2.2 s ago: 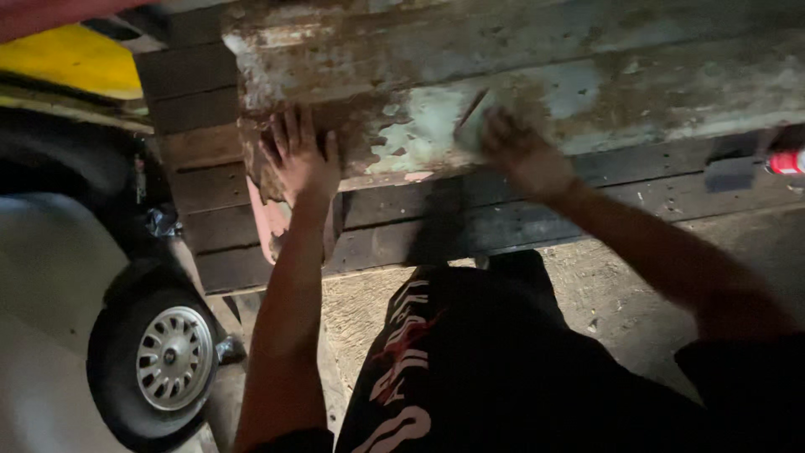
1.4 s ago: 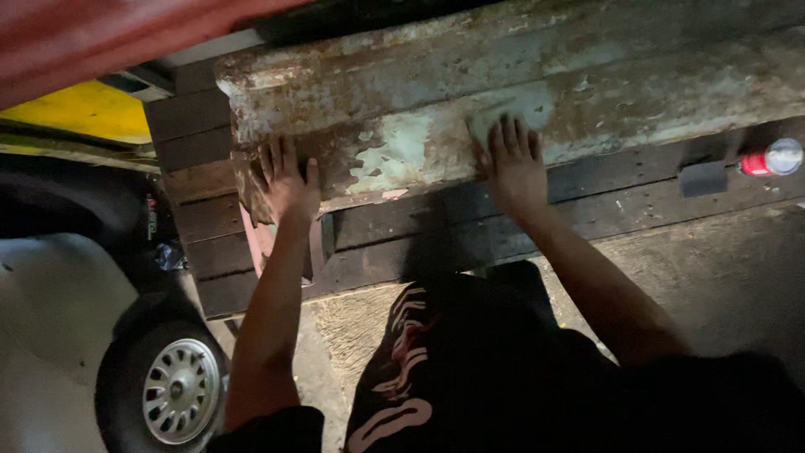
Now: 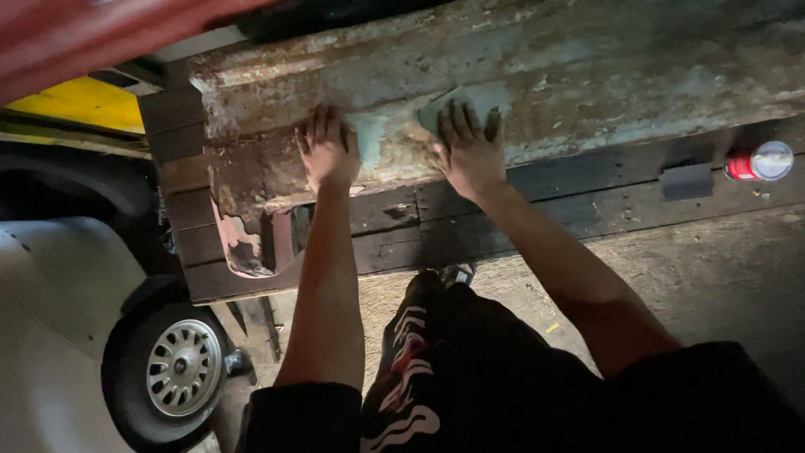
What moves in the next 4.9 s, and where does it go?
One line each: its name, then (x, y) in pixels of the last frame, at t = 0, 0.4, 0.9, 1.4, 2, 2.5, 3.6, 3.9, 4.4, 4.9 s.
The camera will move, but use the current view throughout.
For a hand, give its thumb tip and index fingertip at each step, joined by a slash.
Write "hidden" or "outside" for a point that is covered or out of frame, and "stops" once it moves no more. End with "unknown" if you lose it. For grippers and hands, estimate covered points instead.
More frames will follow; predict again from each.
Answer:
folded gray-green sandpaper: (463, 111) (474, 148) (501, 135) (517, 139) (501, 119) (489, 116) (479, 130) (481, 130) (492, 100) (456, 94)
right hand: (437, 151)/(444, 117) (464, 173)/(472, 140) (497, 161)/(506, 129) (509, 166)/(517, 135) (500, 147)/(509, 114) (487, 152)/(487, 126) (454, 171)/(471, 137) (459, 160)/(473, 143) (454, 104)/(469, 98) (424, 103)/(439, 113)

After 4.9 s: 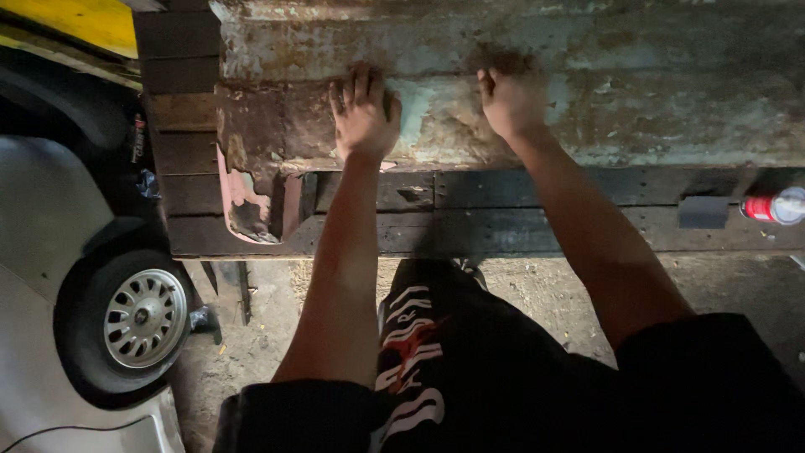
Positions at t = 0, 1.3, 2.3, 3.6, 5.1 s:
folded gray-green sandpaper: (513, 76) (465, 117) (478, 99) (480, 106) (481, 110)
right hand: (476, 80)/(489, 95) (446, 108)/(451, 104) (457, 137)/(455, 101) (444, 133)/(455, 117) (428, 161)/(462, 95)

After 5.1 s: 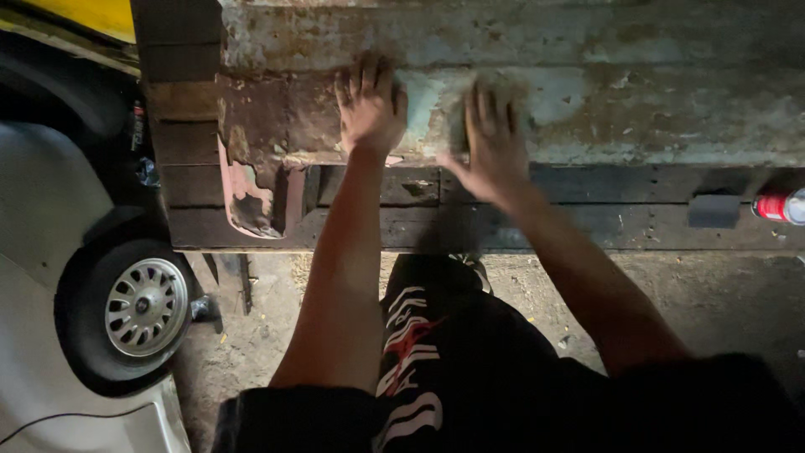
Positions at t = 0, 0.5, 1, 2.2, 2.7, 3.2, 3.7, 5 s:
folded gray-green sandpaper: (491, 111) (509, 105) (516, 102) (502, 107) (504, 96) (482, 92) (457, 92) (424, 136)
left hand: (400, 90)/(386, 59) (399, 97)/(386, 66) (399, 94)/(385, 64) (399, 94)/(385, 62) (401, 94)/(387, 62) (398, 90)/(385, 60) (390, 90)/(379, 60) (321, 119)/(288, 79)
right hand: (435, 161)/(471, 95) (446, 151)/(485, 92) (454, 142)/(497, 84) (445, 148)/(486, 88) (446, 136)/(487, 78) (429, 139)/(466, 73) (415, 140)/(444, 77) (411, 183)/(398, 142)

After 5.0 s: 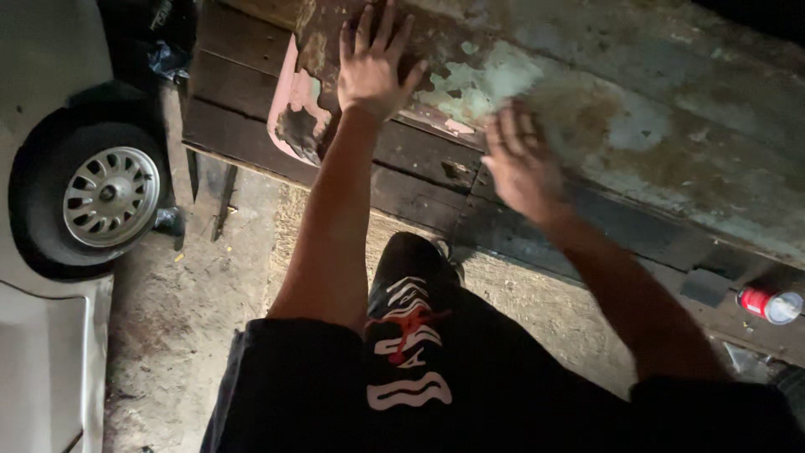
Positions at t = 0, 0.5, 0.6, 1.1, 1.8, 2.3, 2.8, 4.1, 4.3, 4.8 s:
folded gray-green sandpaper: (516, 126) (497, 132) (490, 132) (523, 146) (611, 175) (615, 172) (587, 154) (580, 167) (598, 165) (640, 166)
left hand: (423, 69)/(408, 16) (423, 66)/(409, 13) (422, 65)/(410, 12) (426, 68)/(418, 12) (430, 64)/(419, 9) (434, 68)/(426, 13) (435, 70)/(427, 16) (495, 119)/(501, 66) (504, 122)/(507, 72) (517, 134)/(521, 82)
right hand: (481, 168)/(489, 122) (479, 167)/(492, 131) (474, 167)/(485, 130) (494, 174)/(506, 136) (557, 175)/(581, 143) (564, 173)/(587, 145) (538, 172)/(573, 139) (542, 171)/(553, 145) (568, 178)/(592, 150) (592, 170)/(605, 143)

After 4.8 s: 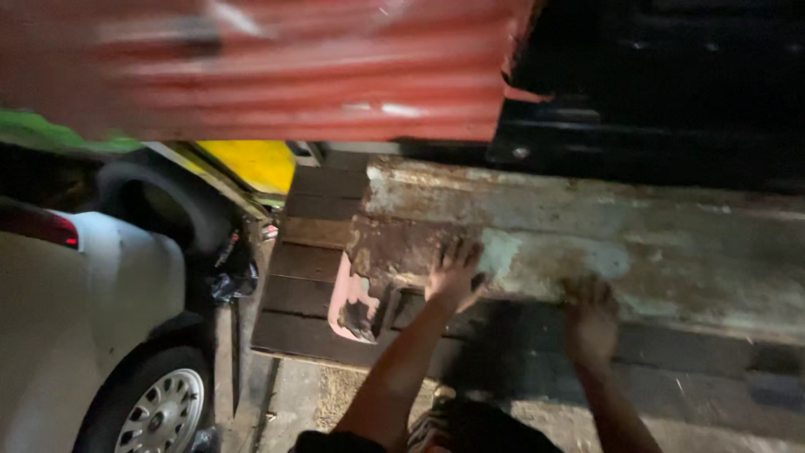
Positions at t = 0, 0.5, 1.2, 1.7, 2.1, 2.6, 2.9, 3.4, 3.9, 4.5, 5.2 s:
folded gray-green sandpaper: (589, 291) (605, 298) (516, 290) (511, 297) (530, 303) (554, 299) (609, 308) (574, 304) (548, 303) (619, 300) (593, 284)
left hand: (487, 281)/(479, 245) (486, 278)/(482, 246) (481, 278)/(480, 247) (474, 280)/(479, 251) stops
right hand: (553, 300)/(556, 277) (577, 302)/(585, 278) (504, 308)/(513, 282) (507, 315)/(512, 287) (513, 314)/(527, 288) (538, 307)/(546, 282) (581, 311)/(582, 293) (552, 308)/(559, 285) (530, 311)/(534, 287) (587, 291)/(598, 277) (574, 293)/(581, 271)

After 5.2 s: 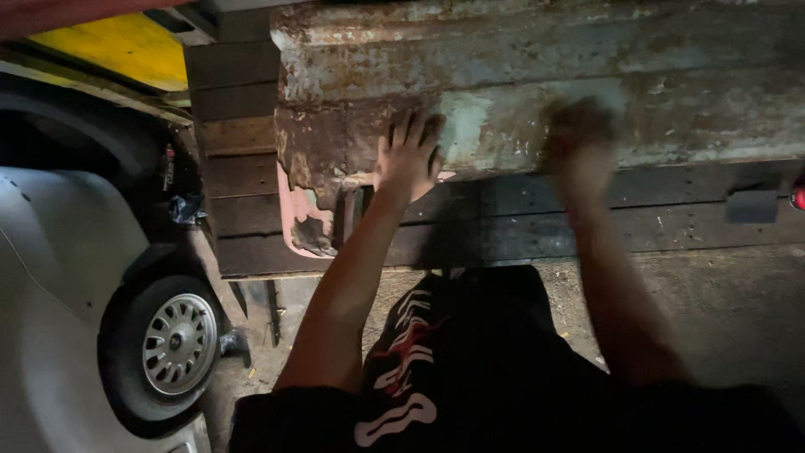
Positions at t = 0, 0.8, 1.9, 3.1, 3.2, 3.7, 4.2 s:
folded gray-green sandpaper: (581, 125) (554, 158) (597, 154) (446, 168) (493, 161) (502, 161) (552, 133)
left hand: (438, 154)/(439, 117) (440, 151)/(439, 117) (439, 151)/(440, 115) (384, 143)/(378, 109) (386, 145)/(379, 109) stops
right hand: (559, 140)/(566, 111) (544, 181)/(544, 149) (553, 180)/(568, 151) (441, 187)/(446, 156) (461, 178)/(469, 149) (468, 181)/(462, 157) (571, 136)/(554, 141)

